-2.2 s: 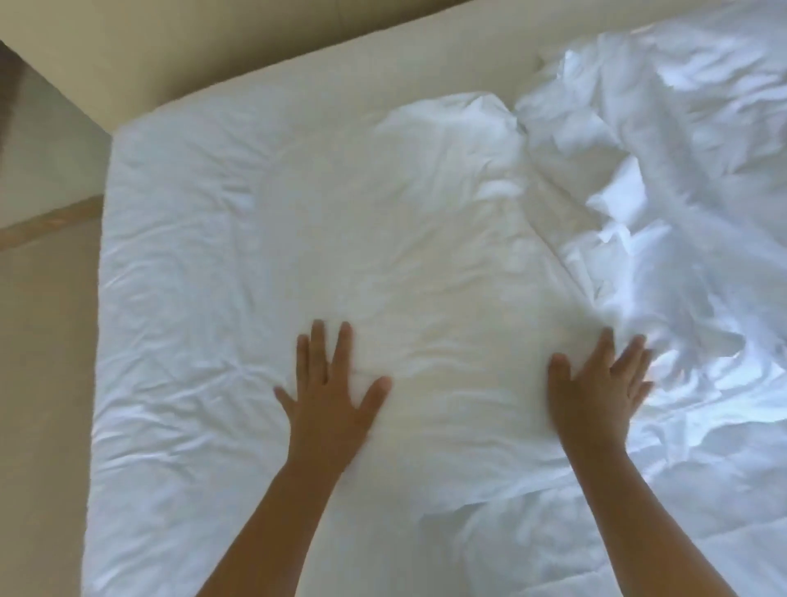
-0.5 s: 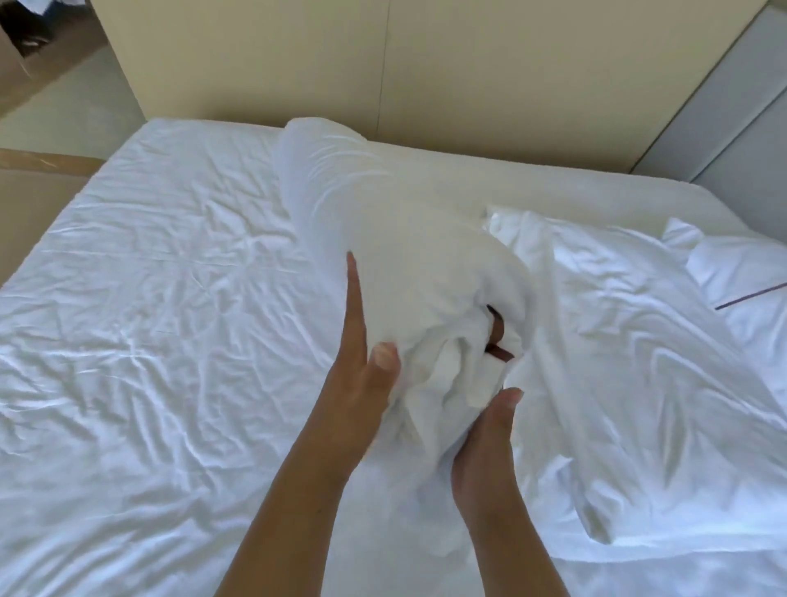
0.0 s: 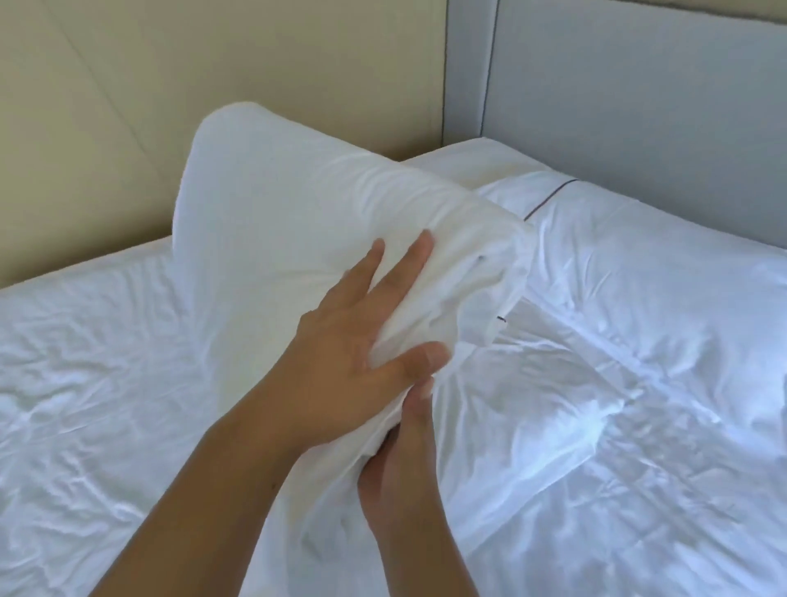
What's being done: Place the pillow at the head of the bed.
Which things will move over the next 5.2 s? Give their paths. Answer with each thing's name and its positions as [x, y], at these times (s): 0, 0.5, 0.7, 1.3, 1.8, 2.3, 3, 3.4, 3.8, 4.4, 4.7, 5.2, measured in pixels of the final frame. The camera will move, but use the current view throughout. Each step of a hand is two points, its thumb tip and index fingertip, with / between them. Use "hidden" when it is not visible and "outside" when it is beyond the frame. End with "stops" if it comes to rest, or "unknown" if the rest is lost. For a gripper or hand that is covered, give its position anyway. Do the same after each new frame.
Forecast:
folded white duvet: [369, 332] [431, 311] [431, 321] [417, 311] [434, 323] [441, 291] [446, 344] [432, 311] [426, 327] [426, 332] [427, 321] [420, 307]
left hand: [461, 343]/[426, 226] [591, 392]/[592, 355] [578, 372]/[573, 362] [498, 283]/[500, 267] [445, 212]/[425, 217] [498, 153]/[462, 166] [488, 211]/[469, 209] [416, 229]/[407, 207] [399, 244]/[378, 222] [406, 242]/[389, 220] [479, 247]/[470, 217] [484, 262]/[476, 232]

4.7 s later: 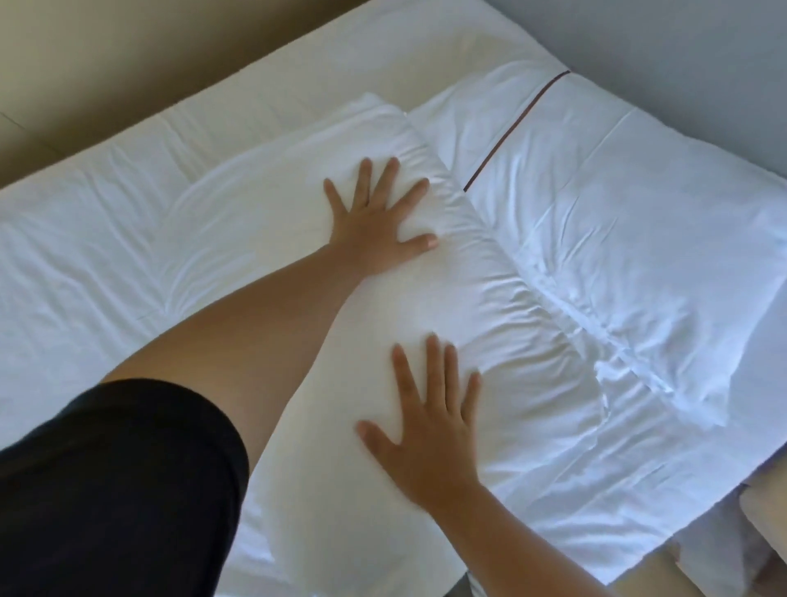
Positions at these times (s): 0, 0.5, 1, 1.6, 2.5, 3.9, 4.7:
folded white duvet: [375, 338] [355, 321] [362, 325] [372, 341] [366, 336] [364, 312] [364, 312]
white pillow with red stripe: [615, 228] [615, 228] [615, 228] [615, 228] [615, 228] [603, 215] [741, 342]
left hand: [435, 237]/[421, 182] [442, 226]/[431, 179] [438, 269]/[409, 231] [336, 441]/[248, 462] [338, 444]/[266, 466] [638, 271]/[603, 289] [689, 326]/[649, 318]
right hand: [358, 422]/[399, 347] [397, 384]/[412, 343] [407, 455]/[408, 389] [483, 350]/[516, 284] [467, 343]/[501, 285] [728, 290]/[699, 317] outside

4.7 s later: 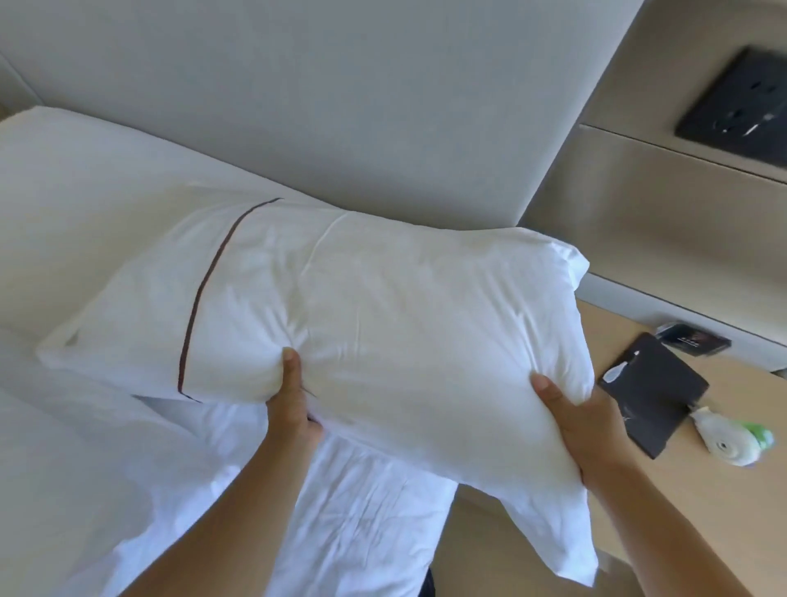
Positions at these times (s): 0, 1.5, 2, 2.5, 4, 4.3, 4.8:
white pillow with red stripe: [369, 332] [605, 403] [576, 401] [670, 427] [477, 357] stops
left hand: [296, 346]/[298, 348] [603, 392]/[587, 416] [456, 323]/[390, 300] [564, 313]/[514, 301] outside outside outside
right hand: [532, 377]/[544, 383] [731, 418]/[777, 401] [766, 429]/outside outside outside outside outside

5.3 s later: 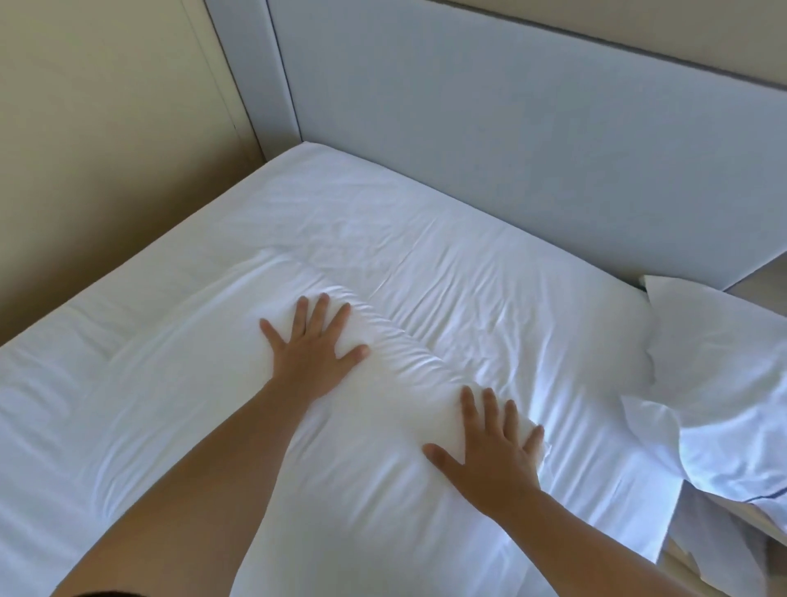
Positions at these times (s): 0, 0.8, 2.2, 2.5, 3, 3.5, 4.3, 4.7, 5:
folded white duvet: [320, 443] [321, 457] [483, 249] [456, 256] [481, 252] [424, 226] stops
white pillow with red stripe: [719, 394] [719, 394] [719, 394] [719, 394] [719, 394] outside outside outside outside
left hand: [365, 344]/[344, 302] [246, 509]/[166, 535] [470, 252]/[422, 304] [469, 267]/[413, 307] [517, 294]/[456, 318] [756, 452]/[705, 480] outside outside outside
right hand: [433, 442]/[471, 385] [356, 384]/[400, 326] [524, 177]/[546, 175] [508, 203]/[529, 194] [570, 231]/[577, 205] outside outside outside outside

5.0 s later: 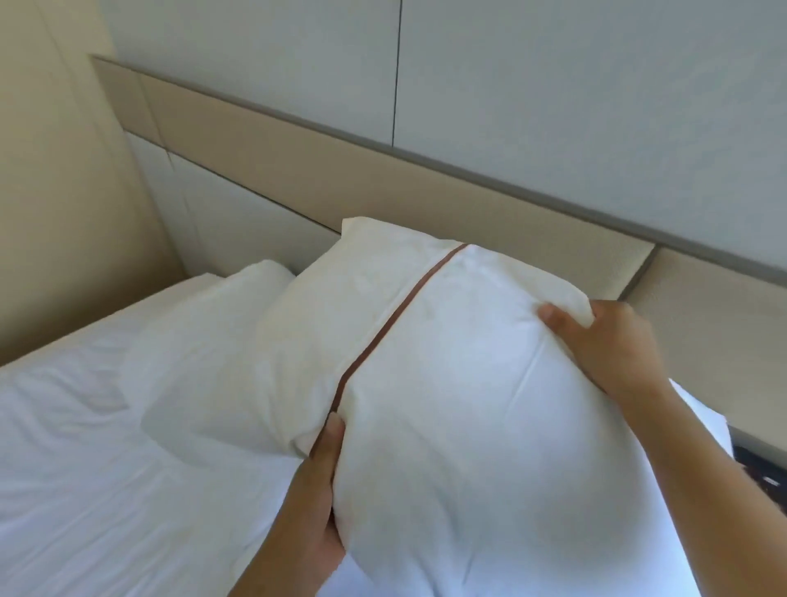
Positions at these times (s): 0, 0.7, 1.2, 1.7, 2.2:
white pillow with red stripe: [455, 431] [232, 337] [243, 342] [300, 368] [322, 409]
left hand: [338, 412]/[372, 402] [148, 316]/[141, 364] [167, 340]/[156, 376] [265, 411]/[232, 429] [346, 555]/[279, 550]
right hand: [541, 306]/[572, 343] [267, 298]/[298, 296] [297, 312]/[328, 302] [355, 324]/[384, 319] [360, 455]/[369, 411]

